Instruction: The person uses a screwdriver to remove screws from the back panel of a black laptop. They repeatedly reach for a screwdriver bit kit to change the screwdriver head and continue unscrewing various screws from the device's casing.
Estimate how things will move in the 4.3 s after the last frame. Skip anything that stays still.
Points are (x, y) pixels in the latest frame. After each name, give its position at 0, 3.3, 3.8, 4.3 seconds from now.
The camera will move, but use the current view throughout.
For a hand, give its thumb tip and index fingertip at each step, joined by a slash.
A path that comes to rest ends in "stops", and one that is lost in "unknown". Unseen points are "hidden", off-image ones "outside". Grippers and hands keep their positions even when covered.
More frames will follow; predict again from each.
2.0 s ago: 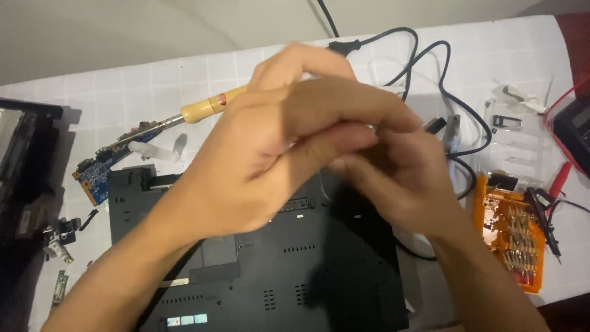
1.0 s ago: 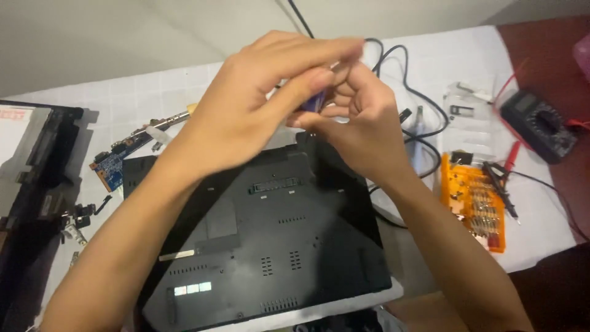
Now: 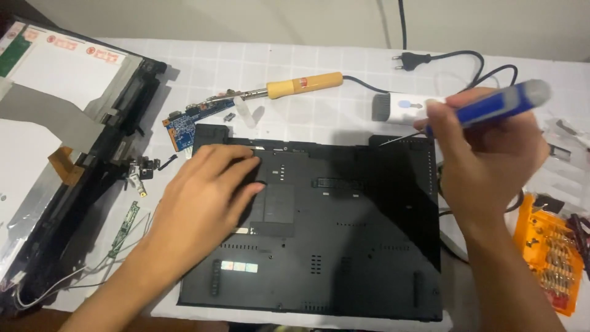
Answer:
blue and grey screwdriver: (466, 114) outside (573, 281) (534, 280)
right hand: (434, 101)/(446, 102) (550, 274)/(584, 287) (536, 274)/(562, 274) (528, 290)/(538, 276)

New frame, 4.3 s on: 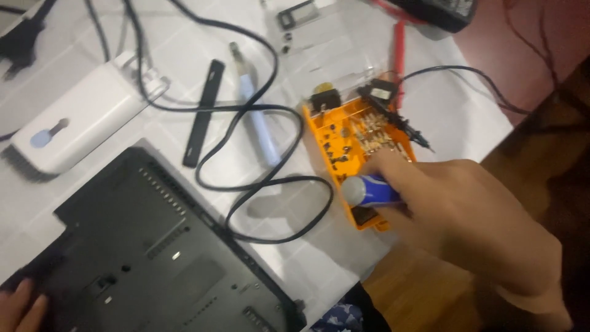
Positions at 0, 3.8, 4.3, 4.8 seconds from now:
blue and grey screwdriver: (380, 192) hidden (44, 277) (69, 240)
right hand: (379, 209)/(381, 184) (396, 156)/(398, 153) (51, 305)/(39, 286) (59, 273)/(64, 260)

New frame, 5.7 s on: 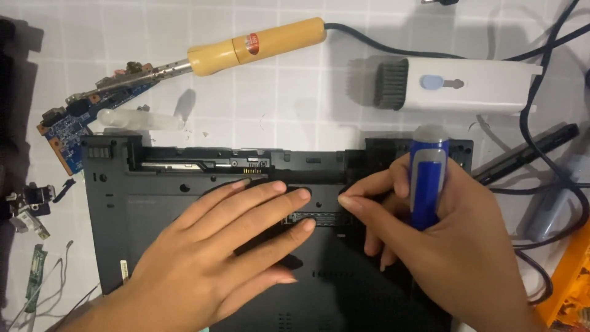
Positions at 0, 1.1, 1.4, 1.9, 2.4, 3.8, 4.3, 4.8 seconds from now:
blue and grey screwdriver: (425, 201) (423, 201) (416, 207) (393, 214) (415, 199) (500, 235) (445, 219) outside
left hand: (293, 280)/(311, 221) (274, 253)/(282, 215) (272, 253)/(283, 215) (274, 254)/(282, 218) (275, 255)/(284, 217) (297, 254)/(311, 211) (323, 219)/(305, 226) (312, 218)/(316, 221)
right hand: (347, 198)/(388, 207) (348, 196)/(389, 201) (337, 200)/(367, 202) (328, 209)/(364, 221) (359, 182)/(377, 201) (470, 230)/(497, 188) (363, 222)/(420, 200) unknown

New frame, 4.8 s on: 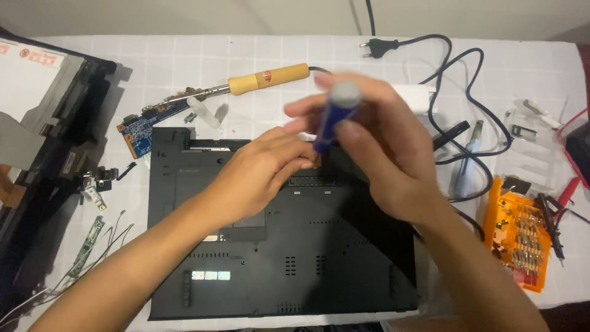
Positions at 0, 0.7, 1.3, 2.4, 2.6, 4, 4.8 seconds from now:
blue and grey screwdriver: (332, 124) (332, 140) (340, 129) (334, 145) (332, 138) hidden hidden
left hand: (308, 161)/(311, 167) (317, 159)/(321, 150) (347, 171)/(347, 136) (340, 170)/(335, 142) (319, 161)/(334, 129) (291, 157)/(302, 131) (338, 304)/(353, 246)
right hand: (343, 126)/(324, 84) (335, 156)/(318, 90) (333, 151)/(350, 103) (339, 149)/(338, 110) (341, 140)/(341, 98) unknown

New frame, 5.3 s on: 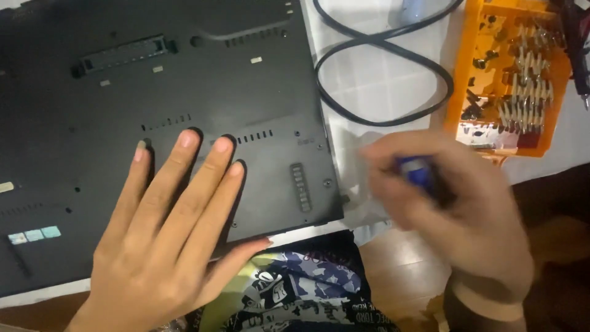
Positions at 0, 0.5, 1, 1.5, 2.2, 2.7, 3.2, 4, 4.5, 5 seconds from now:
blue and grey screwdriver: (422, 177) (408, 196) (410, 208) (500, 205) outside (553, 215) (561, 110) outside outside (543, 151)
left hand: (277, 243)/(240, 169) (287, 240)/(245, 169) (291, 235)/(286, 179) (295, 261)/(299, 179) (318, 229)/(347, 117) (322, 221)/(343, 121) (328, 220)/(339, 122) (327, 198)/(321, 115) (327, 198)/(320, 114) (334, 184)/(321, 115)
right hand: (381, 183)/(365, 156) (352, 219)/(342, 175) (343, 223)/(352, 193) (349, 220)/(351, 206) outside/(525, 177) (496, 190)/(484, 151) (502, 89)/(502, 75) (578, 42)/outside (551, 103)/outside (501, 144)/(492, 128)

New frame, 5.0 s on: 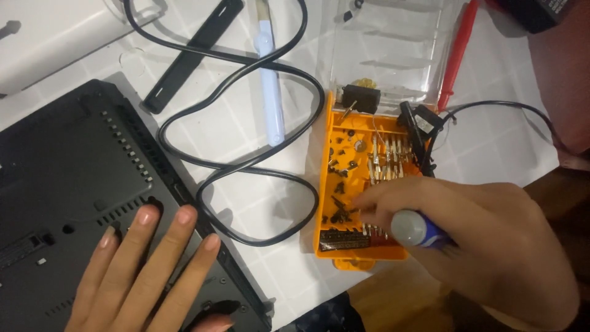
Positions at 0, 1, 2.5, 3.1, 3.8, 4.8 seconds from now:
blue and grey screwdriver: (424, 232) (447, 199) (527, 94) (542, 159) (546, 161) (453, 179)
small black block (magnet): (360, 98) (360, 98) (396, 75) (414, 123) (402, 118) (341, 151)
silver screwdriver bit: (348, 111) (348, 111) (375, 95) (393, 151) hidden (363, 65)
left hand: (234, 317)/(216, 234) (236, 318)/(219, 233) (234, 324)/(218, 234) (215, 323)/(212, 255) (335, 86)/(355, 66) (364, 232)/(383, 217)
right hand: (391, 224)/(378, 213) (371, 196)/(392, 201) (410, 89)/(435, 64) (437, 139)/(506, 151) (415, 131)/(492, 150) (369, 166)/(415, 184)

